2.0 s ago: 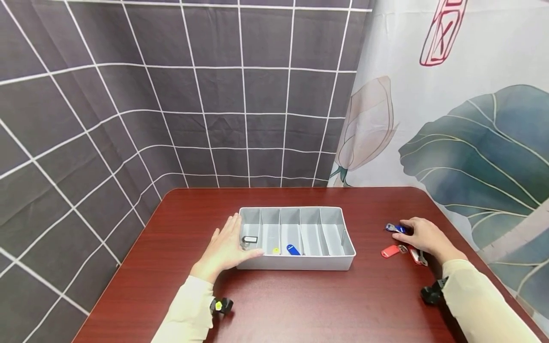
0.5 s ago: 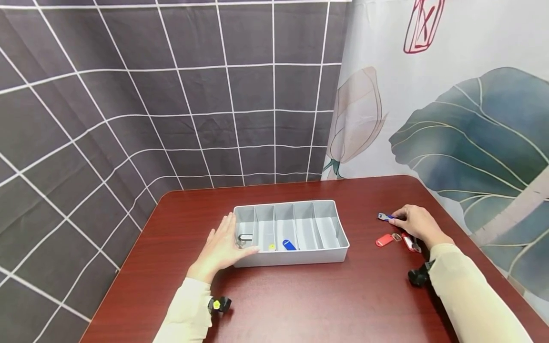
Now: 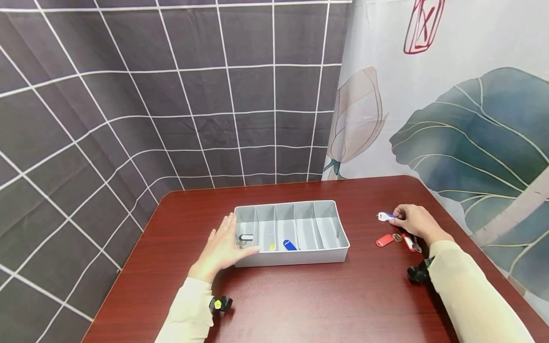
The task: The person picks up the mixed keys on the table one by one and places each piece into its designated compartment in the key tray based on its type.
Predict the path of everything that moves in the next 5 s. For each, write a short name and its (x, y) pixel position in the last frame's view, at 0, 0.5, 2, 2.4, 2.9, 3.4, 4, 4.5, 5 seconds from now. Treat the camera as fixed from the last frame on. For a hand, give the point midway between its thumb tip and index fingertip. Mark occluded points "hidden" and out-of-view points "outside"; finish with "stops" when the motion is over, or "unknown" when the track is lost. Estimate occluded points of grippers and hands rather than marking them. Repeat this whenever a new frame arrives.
key with blue tag: (387, 217) (387, 215) (384, 212) (382, 207) (381, 204) (379, 200) (362, 199) (344, 200) (326, 202)
right hand: (398, 222) (397, 222) (391, 220) (390, 216) (390, 212) (387, 208) (369, 205) (351, 208) (332, 208)

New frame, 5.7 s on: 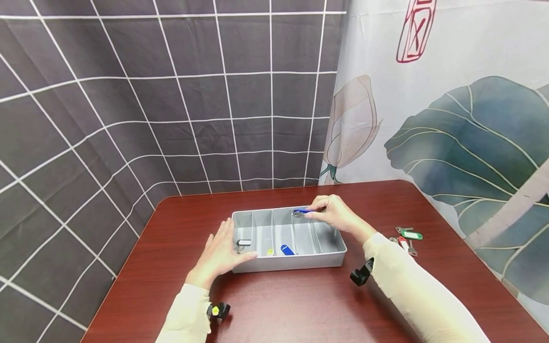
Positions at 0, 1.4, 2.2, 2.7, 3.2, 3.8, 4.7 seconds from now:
key with blue tag: (302, 212) (285, 233) (284, 251) stops
right hand: (309, 216) (292, 238) (292, 235) (294, 230) (313, 220) (346, 210) (378, 210)

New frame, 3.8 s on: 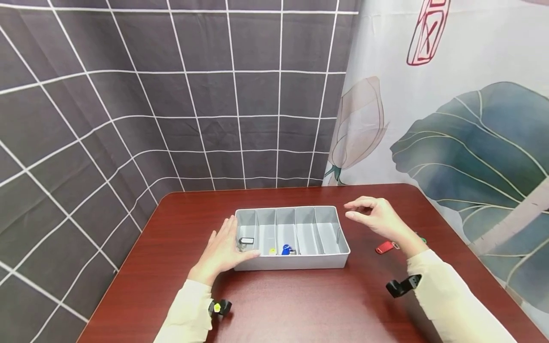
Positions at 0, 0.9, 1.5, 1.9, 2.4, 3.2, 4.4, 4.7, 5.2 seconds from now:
key with green tag: (423, 240) (423, 240) (423, 240) (423, 240) (411, 238) stops
right hand: (351, 212) (383, 212) (409, 216) (424, 225) (423, 233) (421, 238) stops

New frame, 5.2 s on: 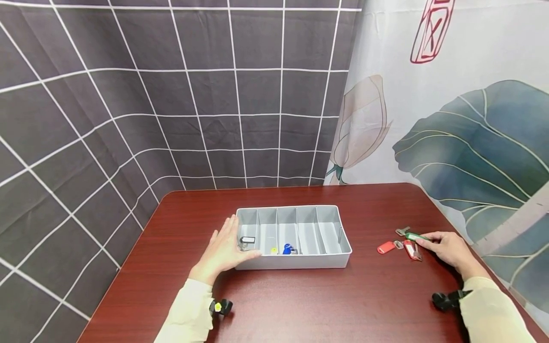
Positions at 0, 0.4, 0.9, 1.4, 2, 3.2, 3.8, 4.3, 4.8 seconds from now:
key with green tag: (412, 235) (412, 232) (409, 226) (403, 222) (387, 218) (356, 208) (335, 211) (322, 220) (317, 225)
right hand: (423, 242) (424, 240) (420, 233) (415, 229) (399, 222) (366, 212) (345, 213) (332, 221) (326, 225)

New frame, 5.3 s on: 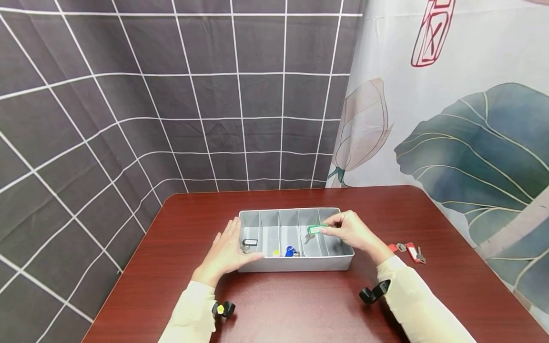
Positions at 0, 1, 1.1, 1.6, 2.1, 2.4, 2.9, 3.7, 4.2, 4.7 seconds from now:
key with green tag: (314, 231) (317, 243) stops
right hand: (324, 231) (322, 233) (321, 234) (322, 232) (324, 230) (327, 229) (343, 225) (384, 227) (397, 232) (399, 240)

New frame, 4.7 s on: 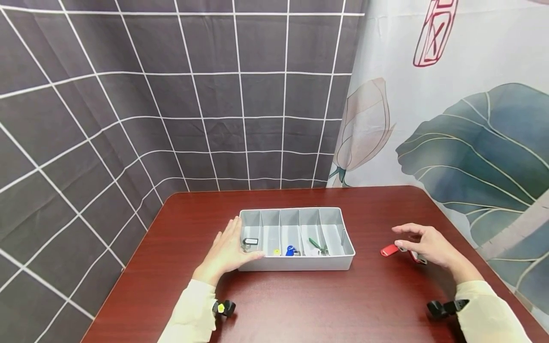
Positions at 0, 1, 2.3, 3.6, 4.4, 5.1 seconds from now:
key with red tag: (390, 250) (390, 249) (376, 239) (367, 237) (370, 241) (369, 233)
right hand: (400, 240) (396, 250) (383, 242) (374, 243) (381, 245) (380, 237)

